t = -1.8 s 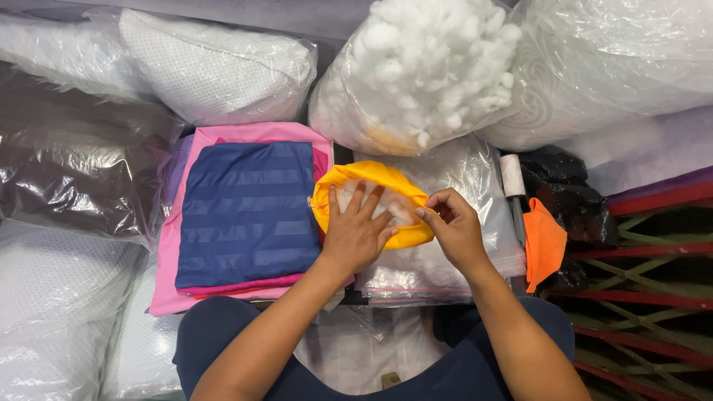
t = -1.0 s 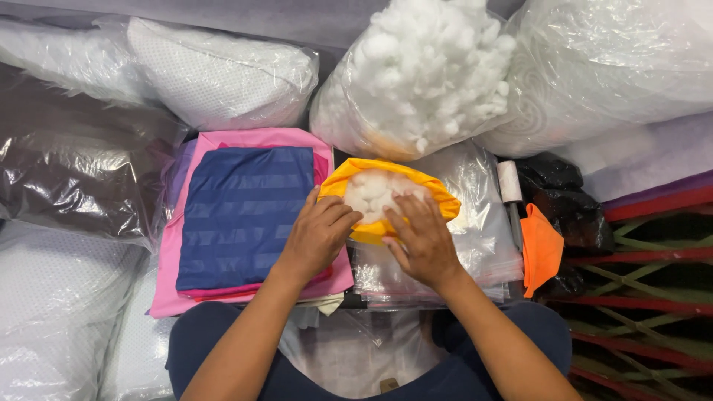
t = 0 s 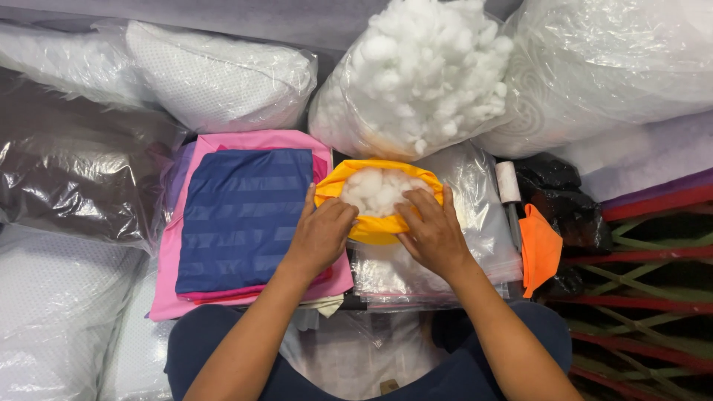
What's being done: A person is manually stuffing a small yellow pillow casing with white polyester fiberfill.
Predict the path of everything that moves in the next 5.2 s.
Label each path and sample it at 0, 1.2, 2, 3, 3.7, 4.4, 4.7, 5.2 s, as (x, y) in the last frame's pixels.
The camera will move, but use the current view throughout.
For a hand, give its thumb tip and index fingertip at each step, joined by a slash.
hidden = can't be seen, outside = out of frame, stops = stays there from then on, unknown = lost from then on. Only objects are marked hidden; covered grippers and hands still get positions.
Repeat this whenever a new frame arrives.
yellow pillow casing: (380, 202) (386, 204) (396, 216) (401, 215) (401, 215) (376, 208) (381, 206) (385, 212)
clump of white fiberfill: hidden hidden hidden (461, 65) (602, 104) (380, 204) (367, 205) (376, 207)
left hand: (356, 219)/(353, 213) (388, 251)/(378, 222) (367, 225)/(371, 205) (428, 82)/(434, 48) (450, 93)/(442, 19) (359, 215)/(363, 203) (352, 211)/(355, 185) (345, 213)/(341, 200)
right hand: (394, 226)/(397, 205) (431, 167)/(447, 148) (472, 66)/(479, 39) (440, 80)/(468, 50) (611, 93)/(649, 74) (398, 195)/(399, 185) (386, 215)/(378, 187) (362, 237)/(350, 224)

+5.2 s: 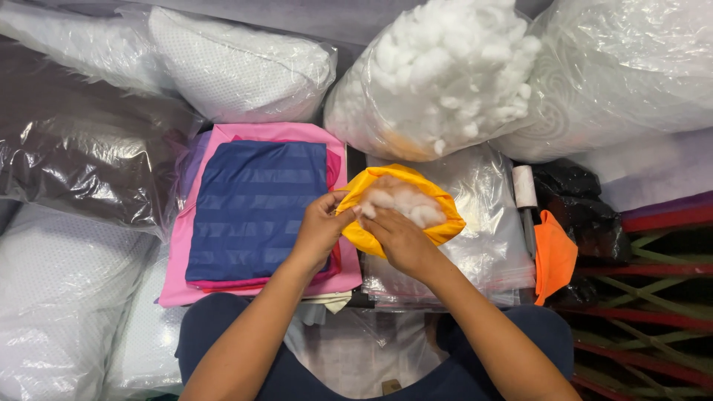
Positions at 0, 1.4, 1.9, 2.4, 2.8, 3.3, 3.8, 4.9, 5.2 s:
yellow pillow casing: (399, 209) (393, 198) (388, 201) (390, 199) (390, 195) (393, 203) stops
left hand: (358, 208)/(354, 196) (368, 205)/(366, 180) (356, 194)/(332, 181) (333, 192)/(322, 188) (399, 254)/(398, 207) (385, 235)/(386, 213) (356, 193)/(345, 191) (357, 193)/(353, 189) (345, 187)/(347, 186)
right hand: (373, 233)/(362, 220) (421, 201)/(430, 186) (431, 209)/(454, 192) (438, 208)/(449, 192) (444, 206)/(446, 194) (440, 207)/(441, 202) (451, 190)/(443, 198) (360, 245)/(359, 215) (355, 236)/(357, 205)

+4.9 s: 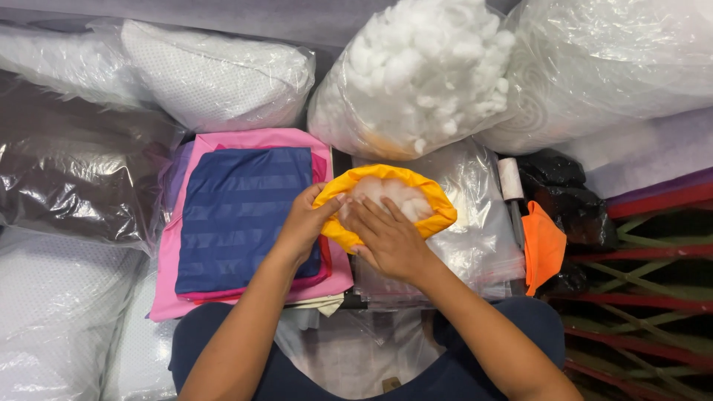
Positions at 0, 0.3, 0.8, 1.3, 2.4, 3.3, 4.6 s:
yellow pillow casing: (384, 207) (382, 203) (380, 204) (379, 202) (379, 207) (382, 217) (390, 234)
left hand: (345, 195)/(342, 190) (333, 190)/(336, 189) (324, 183)/(329, 183) (321, 185)/(322, 182) (382, 238)/(376, 204) (400, 261)/(401, 247) (369, 194)/(331, 149)
right hand: (350, 247)/(348, 217) (345, 238)/(346, 207) (427, 192)/(449, 183) (444, 189)/(449, 192) (434, 200)/(432, 194) (448, 172)/(477, 138) outside

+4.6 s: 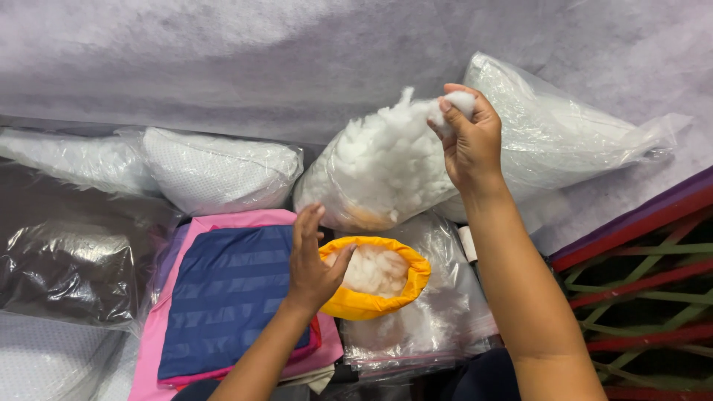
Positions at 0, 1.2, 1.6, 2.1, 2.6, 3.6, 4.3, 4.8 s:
yellow pillow casing: (372, 277) (365, 261) (359, 259) (365, 263) stops
clump of white fiberfill: (452, 109) (377, 243) (331, 247) (323, 245) (329, 253) (348, 256) (341, 261) hidden
left hand: (353, 245)/(323, 209) (330, 259)/(340, 238) (338, 252)/(326, 234) (331, 248)/(320, 232) (301, 233)/(323, 243) (323, 247)/(324, 247) stops
right hand: (444, 99)/(449, 88) (435, 227)/(429, 223) (387, 257)/(379, 240) (381, 281)/(376, 279) (377, 288)/(385, 252) (360, 263)/(356, 252) (353, 260)/(343, 249) (338, 269)/(335, 252)

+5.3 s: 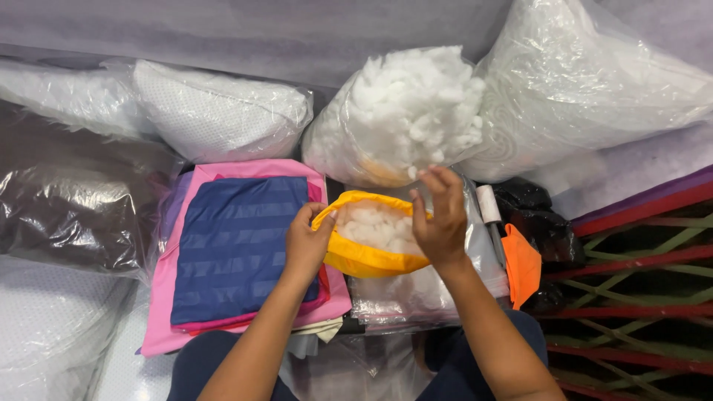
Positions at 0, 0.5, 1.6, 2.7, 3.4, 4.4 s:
clump of white fiberfill: hidden (441, 71) (366, 214) (349, 226) hidden hidden
left hand: (332, 213)/(328, 211) (340, 219)/(327, 202) (337, 219)/(339, 220) (330, 226)/(320, 206) (364, 259)/(368, 230) (327, 234)/(321, 221)
right hand: (412, 191)/(418, 173) (439, 87)/(434, 65) (378, 223)/(375, 201) (358, 249)/(349, 240) (423, 203)/(423, 199) (416, 222)/(415, 209)

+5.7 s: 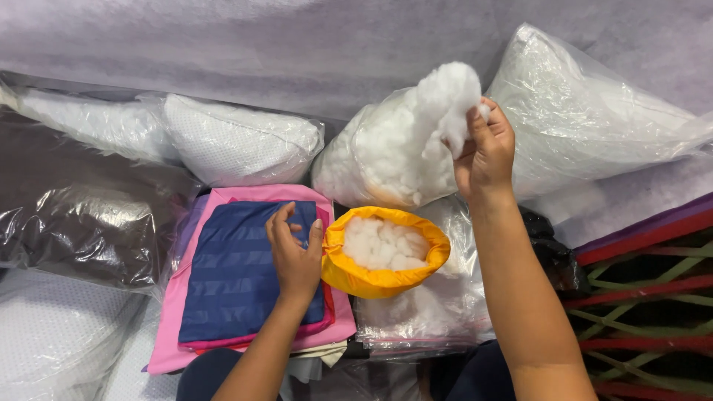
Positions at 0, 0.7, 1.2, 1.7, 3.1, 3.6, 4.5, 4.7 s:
large clump of white fiberfill: (450, 106) (364, 219) (364, 214) (342, 211) (348, 213) (344, 213) (341, 210) (336, 209)
left hand: (318, 222)/(294, 206) (367, 259)/(362, 217) (341, 236)/(330, 232) (332, 242)/(320, 231) (339, 242)/(328, 227) (338, 243)/(329, 227) (336, 242)/(321, 226) (335, 239)/(320, 224)
right hand: (476, 107)/(471, 103) (343, 266)/(357, 236) (424, 217)/(423, 202) (390, 227)/(395, 213) (400, 229)/(401, 223) (377, 255)/(371, 231) (351, 264)/(343, 257) (354, 258)/(349, 245)

